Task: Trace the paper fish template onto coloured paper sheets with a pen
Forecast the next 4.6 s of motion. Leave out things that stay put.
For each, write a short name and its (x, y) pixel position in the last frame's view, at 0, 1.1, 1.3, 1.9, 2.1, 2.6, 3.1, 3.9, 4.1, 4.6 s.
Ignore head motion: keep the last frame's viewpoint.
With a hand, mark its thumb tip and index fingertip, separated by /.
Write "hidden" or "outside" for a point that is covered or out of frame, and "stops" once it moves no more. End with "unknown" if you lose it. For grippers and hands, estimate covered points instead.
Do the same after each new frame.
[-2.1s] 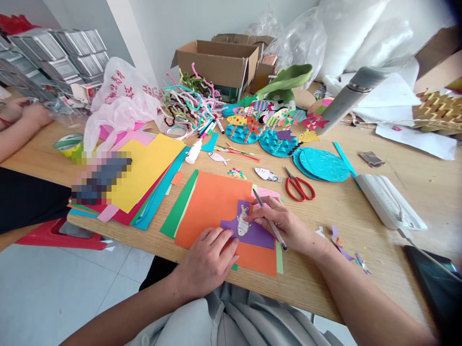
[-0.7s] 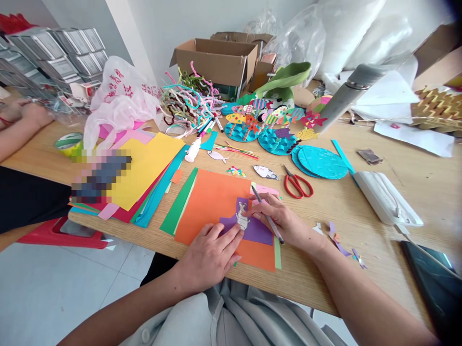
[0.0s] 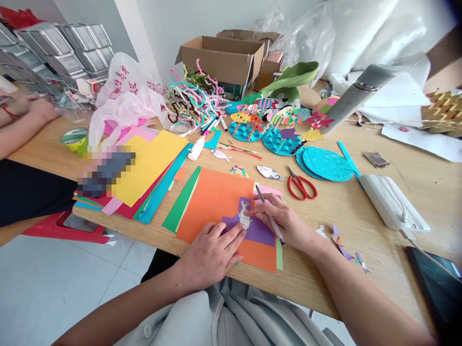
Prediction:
grey pen: (269, 214) (269, 214) (269, 214) (270, 214) (269, 214) (266, 216) (266, 221) (285, 227) (284, 225) (294, 227)
white paper fish template: (245, 217) (244, 218) (244, 217) (244, 217) (244, 217) (246, 224) (252, 227) stops
left hand: (241, 255)/(247, 231) (233, 249)/(233, 242) (234, 250)/(234, 240) (237, 253)/(241, 234) (239, 255)/(247, 233) (238, 253)/(238, 234) stops
right hand: (259, 215)/(248, 214) (259, 214)/(247, 214) (259, 214)/(247, 214) (259, 214)/(248, 213) (258, 214)/(248, 214) (255, 225)/(244, 213) (254, 229)/(253, 219) (267, 232)/(264, 218) (265, 231)/(262, 218) (274, 230)/(271, 221)

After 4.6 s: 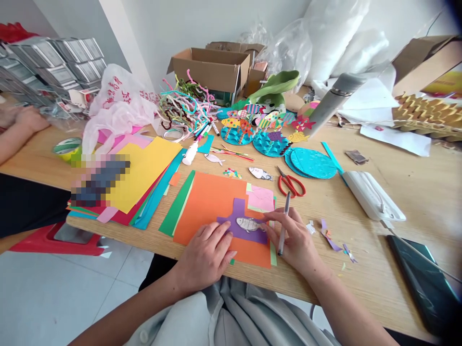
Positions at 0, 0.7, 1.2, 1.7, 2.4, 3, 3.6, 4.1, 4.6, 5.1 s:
grey pen: (284, 223) (293, 233) (289, 232) (289, 231) (295, 232) (289, 233) (291, 231) (296, 191) (256, 199) (253, 200)
left hand: (232, 251)/(232, 236) (253, 254)/(253, 233) (254, 255)/(252, 234) (254, 256)/(251, 234) (255, 254)/(253, 230) stops
right hand: (267, 227)/(264, 219) (286, 230)/(271, 229) (282, 232)/(267, 227) (281, 231)/(267, 226) (285, 230)/(271, 224) (281, 231)/(267, 227) (281, 229)/(269, 226) (277, 191)/(262, 187) (244, 199)/(246, 211) (243, 200)/(245, 211)

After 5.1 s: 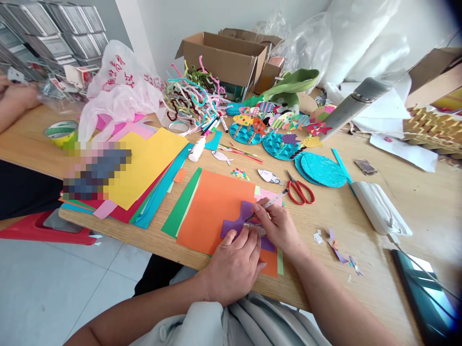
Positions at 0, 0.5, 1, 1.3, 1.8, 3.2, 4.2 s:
grey pen: (266, 206) (265, 207) (266, 205) (267, 206) (268, 205) (274, 209) (280, 208)
right hand: (255, 205)/(255, 216) (252, 207)/(253, 217) (253, 205)/(255, 216) (255, 205)/(255, 216) (257, 205)/(261, 220) (263, 213)/(265, 218) (268, 210)/(269, 216)

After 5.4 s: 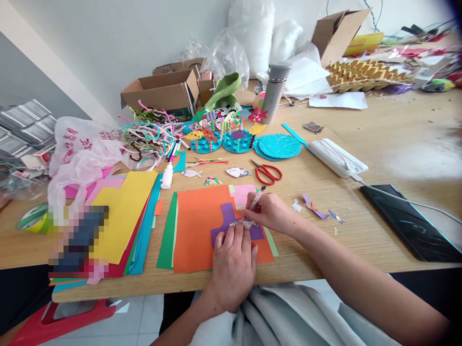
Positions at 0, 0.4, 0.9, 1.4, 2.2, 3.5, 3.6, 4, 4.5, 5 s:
grey pen: (254, 203) (274, 202) (270, 216) (270, 216) (271, 209) (276, 204) (277, 204) stops
right hand: (243, 210)/(251, 213) (250, 206)/(255, 214) (250, 214)/(255, 220) (248, 214)/(254, 221) (250, 211)/(257, 219) (259, 207)/(265, 217) (259, 206)/(265, 217) (261, 206)/(268, 216) (262, 207)/(269, 219) (261, 209)/(267, 221)

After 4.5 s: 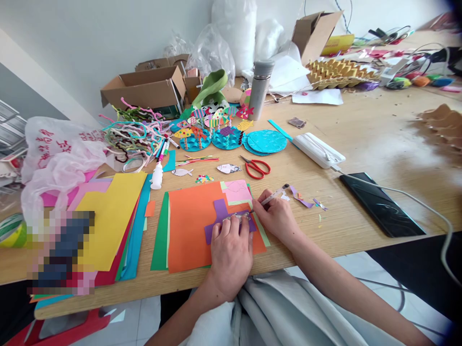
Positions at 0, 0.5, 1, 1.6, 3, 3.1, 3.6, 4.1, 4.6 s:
grey pen: (269, 198) (268, 200) (267, 200) (267, 202) (252, 202) (241, 197) (231, 198) stops
left hand: (250, 233)/(247, 218) (249, 234)/(247, 217) (248, 234)/(246, 218) (248, 234)/(246, 218) (246, 239)/(238, 226) (245, 239)/(238, 226) (244, 242)/(239, 232) stops
right hand: (253, 201)/(260, 211) (252, 203)/(258, 214) (252, 204)/(257, 213) (254, 205)/(260, 214) (233, 200)/(227, 197) (223, 196)/(219, 200) (216, 201)/(228, 213) stops

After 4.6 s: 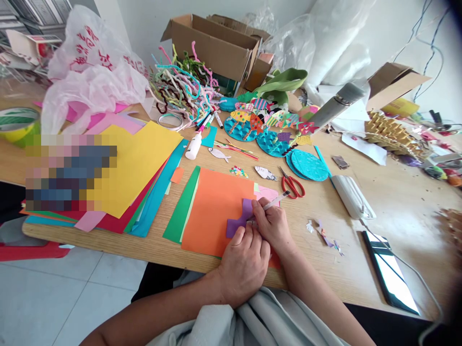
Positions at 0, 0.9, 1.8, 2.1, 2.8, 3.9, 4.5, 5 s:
grey pen: (269, 206) (266, 208) (334, 253) (310, 251) (297, 254) (282, 246) (284, 249) (289, 250)
white paper fish template: (253, 224) hidden (274, 236) (275, 232) hidden (265, 226) stops
left hand: (266, 251)/(261, 242) (262, 250)/(260, 249) (277, 242)/(264, 235) (269, 229)/(274, 220) unknown
right hand: (253, 201)/(260, 218) (250, 205)/(259, 221) (307, 237)/(301, 235) (285, 242)/(282, 243) (275, 243)/(271, 240) (276, 246)/(268, 230) (272, 249)/(271, 226) unknown

